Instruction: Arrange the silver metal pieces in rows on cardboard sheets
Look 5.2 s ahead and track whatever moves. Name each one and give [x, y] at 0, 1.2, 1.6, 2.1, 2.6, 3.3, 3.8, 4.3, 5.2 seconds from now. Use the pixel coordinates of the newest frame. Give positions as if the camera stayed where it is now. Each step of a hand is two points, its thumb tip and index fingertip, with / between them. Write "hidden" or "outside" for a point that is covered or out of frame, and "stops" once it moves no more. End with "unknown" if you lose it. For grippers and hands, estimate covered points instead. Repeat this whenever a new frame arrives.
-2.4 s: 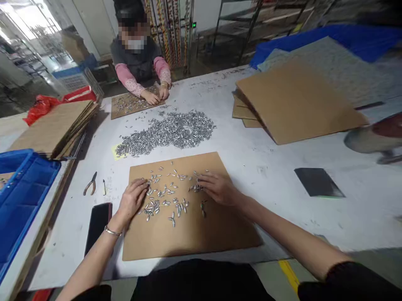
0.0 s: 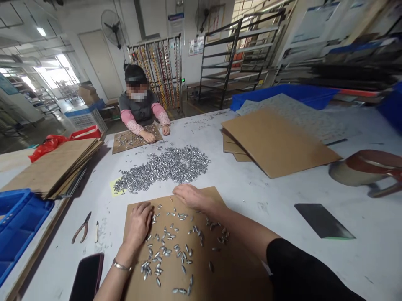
handful of silver metal pieces: hidden [191, 170] [194, 170] [188, 199] [174, 245] [199, 283] [199, 283] [199, 283] hidden
loose silver metal pieces: [177, 245] [177, 245] [177, 245] [177, 245] [177, 234] [178, 243] [178, 243] [182, 235] [178, 240]
left hand: [151, 211]/[154, 207] [142, 212]/[145, 212] [142, 212]/[145, 212] [142, 211]/[145, 210] [158, 248]/[162, 243] [169, 295]/[174, 283] [161, 261]/[167, 249] [166, 246]/[173, 239] [146, 232]/[148, 225]

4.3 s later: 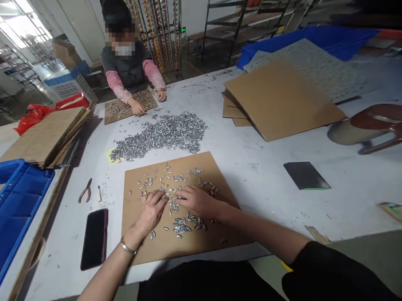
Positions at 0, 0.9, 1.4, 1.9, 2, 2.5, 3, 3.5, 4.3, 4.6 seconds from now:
loose silver metal pieces: [175, 194] [172, 197] [173, 197] [173, 194] [173, 194] [171, 202] [176, 197] [180, 196] stops
left hand: [161, 203]/[167, 197] [142, 193]/[144, 188] [150, 208]/[153, 201] [170, 237]/[176, 229] [168, 236]/[174, 228] [139, 217]/[142, 207] [133, 225]/[134, 214] [147, 204]/[150, 198] [151, 171]/[154, 171] [151, 165]/[155, 166]
right hand: [184, 200]/[177, 199] [203, 175]/[200, 176] [199, 206]/[193, 206] [190, 229]/[186, 228] [188, 228]/[184, 227] [201, 199]/[192, 197] [227, 197]/[222, 188] [216, 191]/[206, 188] [199, 161]/[195, 159] [190, 163]/[186, 164]

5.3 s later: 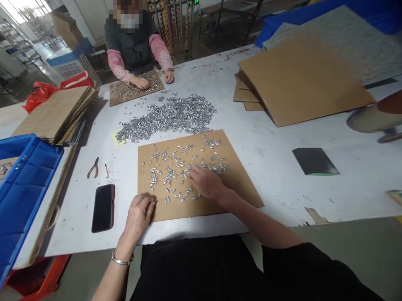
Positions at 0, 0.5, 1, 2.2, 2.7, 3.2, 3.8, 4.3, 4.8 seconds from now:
left hand: [153, 202]/[156, 200] [154, 204]/[156, 206] [150, 207]/[152, 213] [162, 211]/[163, 216] [146, 196]/[150, 193] [152, 203]/[154, 208] [151, 204]/[152, 209] [150, 189]/[153, 190] [150, 196]/[153, 199]
right hand: [192, 177]/[192, 181] [182, 189]/[179, 191] [175, 196]/[176, 199] [167, 197]/[170, 199] [166, 195]/[170, 198] [169, 185]/[171, 189] [163, 199]/[167, 201] [156, 184]/[160, 186] [157, 183]/[159, 185]

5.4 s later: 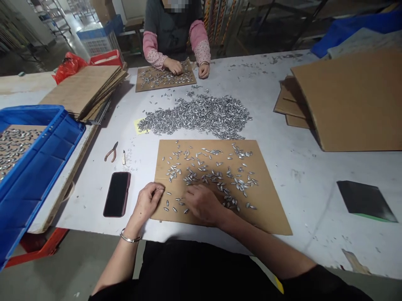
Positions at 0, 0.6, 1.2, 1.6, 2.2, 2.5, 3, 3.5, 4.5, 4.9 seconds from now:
left hand: [161, 190]/[162, 192] [165, 182]/[168, 184] [161, 201]/[161, 204] [161, 187]/[162, 188] [160, 188]/[163, 191] [159, 190]/[162, 192] [168, 173]/[170, 175] [163, 182]/[164, 185] [162, 173]/[164, 176] [162, 169]/[163, 173]
right hand: [187, 197]/[188, 201] [174, 174]/[175, 177] [177, 176]/[176, 176] [179, 195]/[179, 197] [178, 178]/[179, 182] [175, 184]/[177, 186] [173, 170]/[175, 173] [178, 170]/[179, 173] [172, 174]/[173, 177] [179, 164]/[180, 167]

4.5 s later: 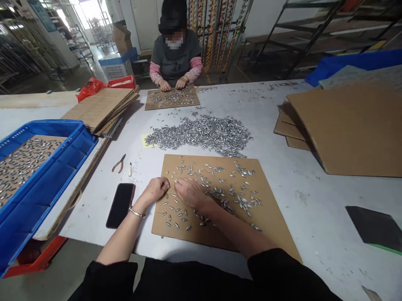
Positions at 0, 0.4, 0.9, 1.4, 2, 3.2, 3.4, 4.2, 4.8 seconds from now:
left hand: [167, 186]/[168, 189] [167, 182]/[168, 186] [172, 180]/[173, 184] [165, 181]/[167, 183] [163, 173]/[165, 176] [164, 169]/[165, 172] stops
right hand: [176, 188]/[178, 191] [184, 179]/[184, 181] [182, 182]/[182, 183] [184, 183]/[184, 186] [183, 183]/[184, 186] [175, 165]/[177, 168] [176, 168]/[179, 171] [185, 178]/[185, 179] [178, 182]/[177, 183]

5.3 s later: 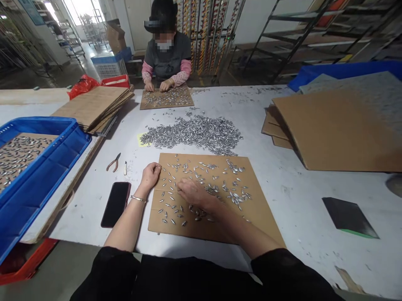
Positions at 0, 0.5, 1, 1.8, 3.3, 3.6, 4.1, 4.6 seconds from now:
loose silver metal pieces: [199, 191] [200, 188] [204, 187] [208, 185] stops
left hand: [159, 168]/[161, 169] [156, 176]/[156, 176] [178, 202]/[178, 204] [189, 213]/[191, 213] [194, 214]/[196, 219] [185, 206]/[186, 207] stops
right hand: [180, 191]/[181, 193] [196, 199]/[192, 201] [196, 209]/[196, 213] [200, 215]/[200, 220] [210, 204]/[211, 209] [212, 206]/[213, 210] [199, 208]/[199, 212] [215, 217]/[215, 222]

